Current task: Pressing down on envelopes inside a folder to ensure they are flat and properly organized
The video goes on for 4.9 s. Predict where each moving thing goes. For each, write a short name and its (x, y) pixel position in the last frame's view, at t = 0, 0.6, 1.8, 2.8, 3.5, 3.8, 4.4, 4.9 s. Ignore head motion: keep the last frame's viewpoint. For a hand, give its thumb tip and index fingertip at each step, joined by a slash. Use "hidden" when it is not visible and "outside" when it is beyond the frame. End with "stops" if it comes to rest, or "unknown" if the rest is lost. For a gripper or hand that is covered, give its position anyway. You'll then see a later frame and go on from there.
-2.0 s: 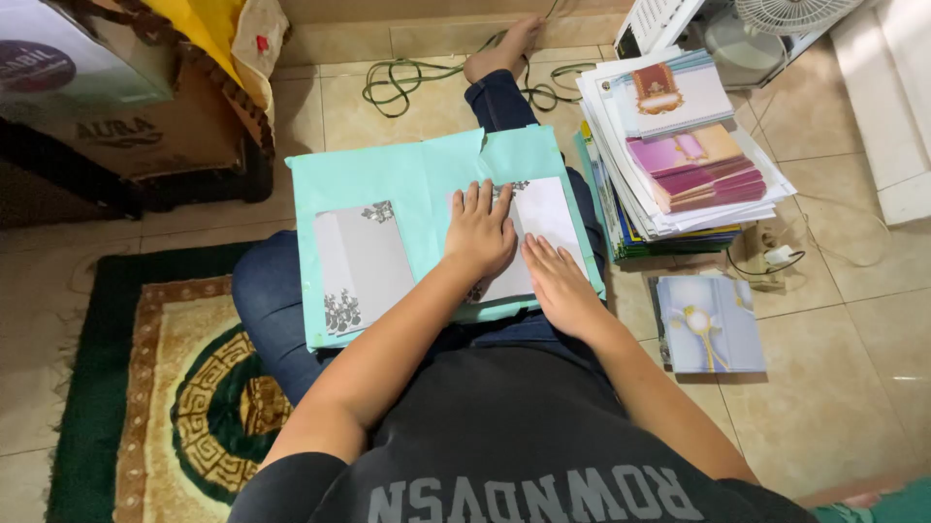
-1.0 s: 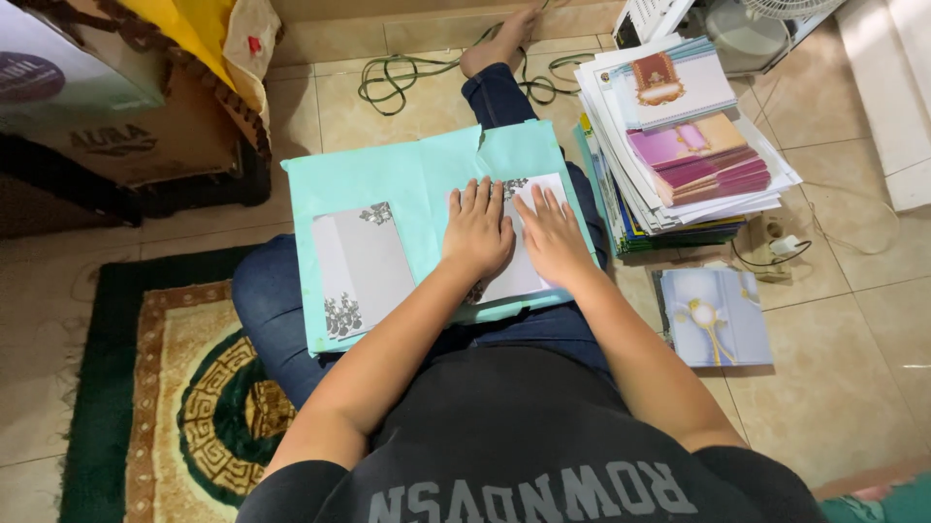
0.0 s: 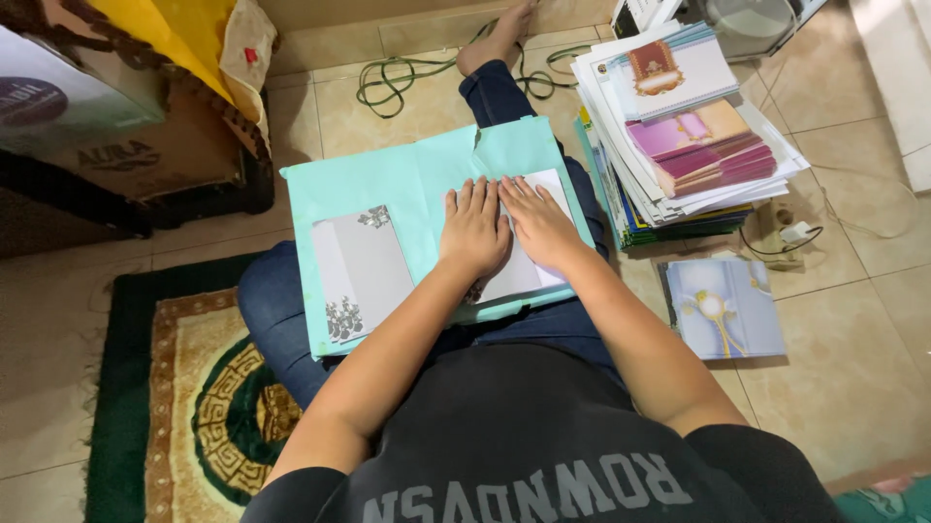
right hand: (515, 218)/(497, 188) (522, 240)/(508, 205) (516, 229)/(508, 196) (538, 273)/(524, 237) (523, 231)/(512, 197) (535, 260)/(520, 223) (525, 237)/(510, 204) (525, 232)/(503, 201)

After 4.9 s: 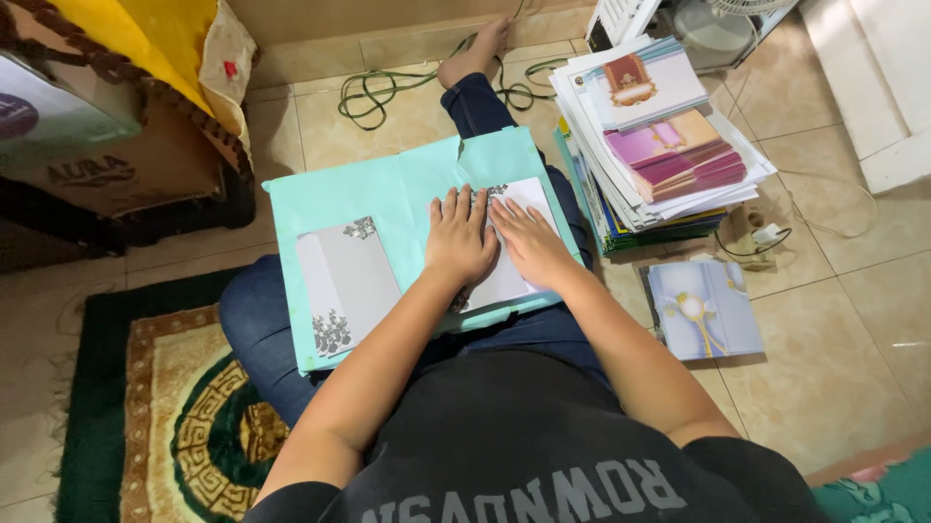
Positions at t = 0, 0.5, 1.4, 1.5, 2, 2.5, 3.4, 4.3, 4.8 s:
right hand: (509, 240)/(487, 210) (514, 274)/(497, 240) (511, 274)/(499, 242) (510, 273)/(498, 239) (494, 233)/(487, 199) (498, 254)/(492, 217) (498, 259)/(494, 221) (505, 239)/(515, 200) (511, 271)/(503, 232)

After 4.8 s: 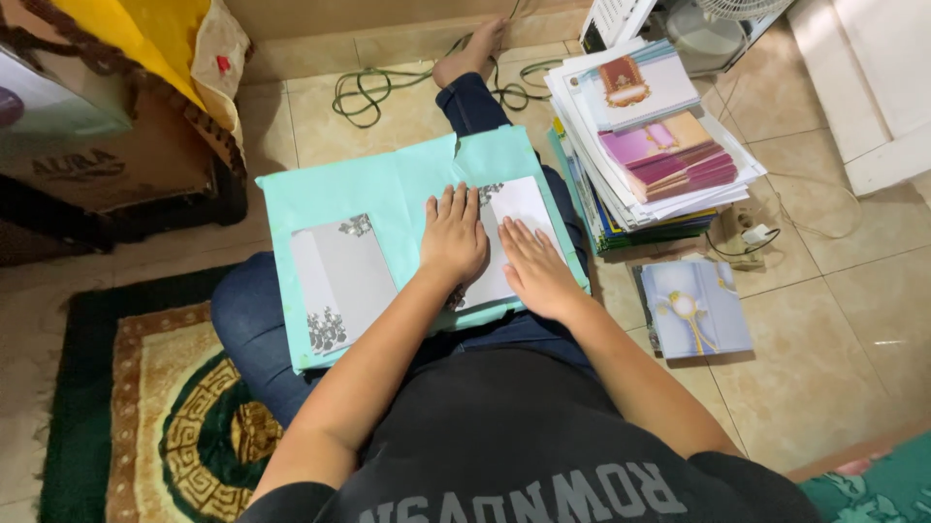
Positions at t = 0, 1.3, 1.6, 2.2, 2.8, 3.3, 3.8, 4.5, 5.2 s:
gray floral invitation card: (476, 247) (467, 245) (371, 258) (344, 279) stops
left hand: (479, 224)/(474, 191) (477, 303)/(504, 275) (403, 315)/(422, 282) (457, 286)/(464, 250) (506, 264)/(507, 226) (499, 234)/(505, 221) (497, 229)/(496, 218) (492, 244)/(474, 195) (484, 225)/(481, 209)
right hand: (507, 269)/(499, 230) (511, 217)/(490, 203) (506, 220)/(490, 206) (505, 219)/(492, 203) (545, 244)/(558, 229) (513, 263)/(514, 231) (528, 250)/(518, 228) (506, 259)/(496, 231) (508, 244)/(488, 216)

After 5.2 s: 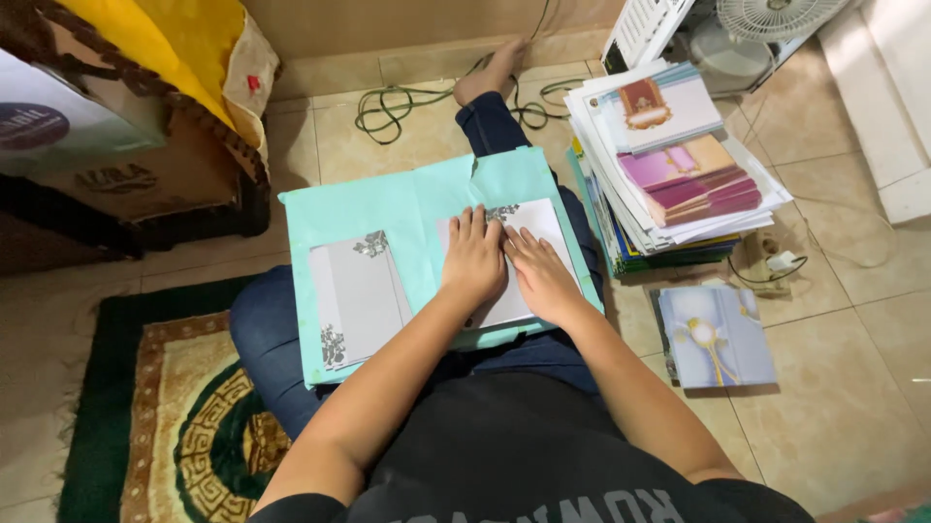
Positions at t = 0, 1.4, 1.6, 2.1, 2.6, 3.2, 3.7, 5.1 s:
left hand: (497, 249)/(494, 232) (495, 246)/(494, 228) (492, 245)/(493, 227) (494, 243)/(493, 224) (495, 242)/(491, 212) stops
right hand: (520, 269)/(501, 240) (519, 270)/(502, 238) (514, 260)/(499, 227) (517, 266)/(503, 235) (523, 295)/(505, 263) (525, 299)/(511, 263) (517, 275)/(506, 241) (508, 245)/(496, 213)

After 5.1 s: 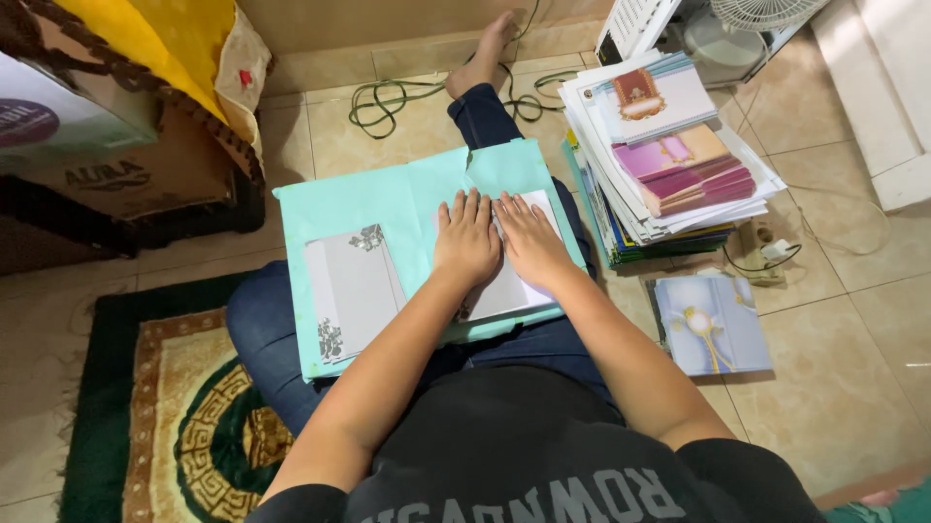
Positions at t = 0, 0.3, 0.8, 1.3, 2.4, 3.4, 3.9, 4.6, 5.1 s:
gray floral invitation card: (489, 257) (487, 259) (487, 260) (487, 259) (489, 258) (488, 259) (489, 257) (478, 261) (428, 282)
left hand: (494, 227)/(486, 200) (494, 228)/(486, 200) (493, 227)/(485, 200) (494, 227)/(487, 200) (494, 228)/(486, 201) (493, 227)/(485, 201) (494, 226)/(485, 200) (469, 221)/(466, 201) (444, 333)/(463, 291)
right hand: (506, 236)/(494, 203) (527, 295)/(510, 257) (508, 243)/(497, 212) (518, 269)/(498, 237) (503, 232)/(491, 199) (517, 261)/(500, 226) (513, 251)/(498, 219) (512, 281)/(518, 273) (484, 298)/(469, 308)

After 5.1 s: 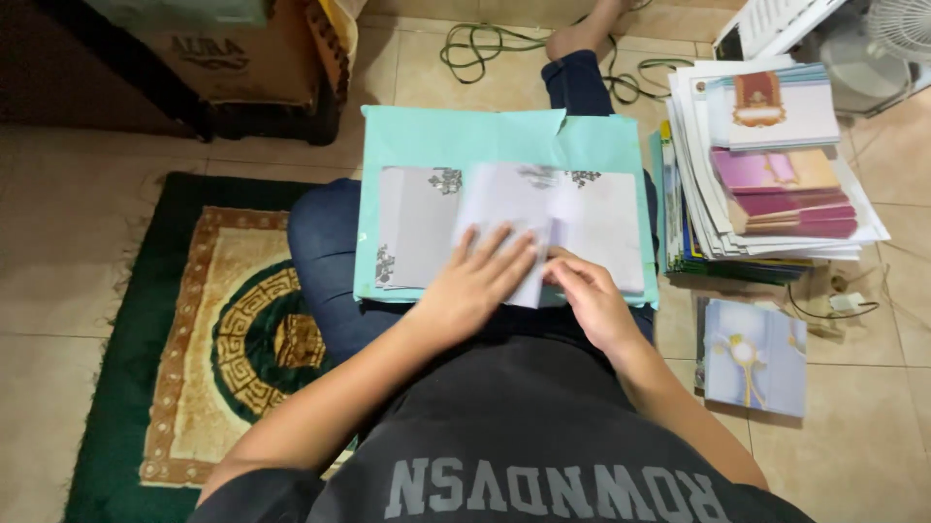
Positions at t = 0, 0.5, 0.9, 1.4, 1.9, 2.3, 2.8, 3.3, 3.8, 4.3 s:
gray floral invitation card: (503, 232) (416, 230) (418, 216) stops
gray floral invitation card: (589, 228) (589, 228) (589, 228) (589, 228) (578, 229) (581, 224) (578, 227) (580, 228) (569, 226) (559, 230)
left hand: (504, 287)/(536, 251) (440, 300)/(445, 257) (447, 277)/(448, 248) (590, 248)/(597, 230) (597, 269)/(602, 233) (594, 229)/(593, 215) (590, 233)/(590, 217) (590, 234)/(590, 217) (560, 216)/(548, 165) (571, 211)/(585, 180)
right hand: (554, 264)/(534, 270) (495, 368)/(506, 355) (479, 282)/(508, 292) (610, 244)/(634, 235) (611, 250)/(640, 236) (583, 264)/(581, 247) (591, 247)/(595, 228) (592, 245)/(592, 225) (584, 249)/(585, 222) (586, 256)/(576, 234)

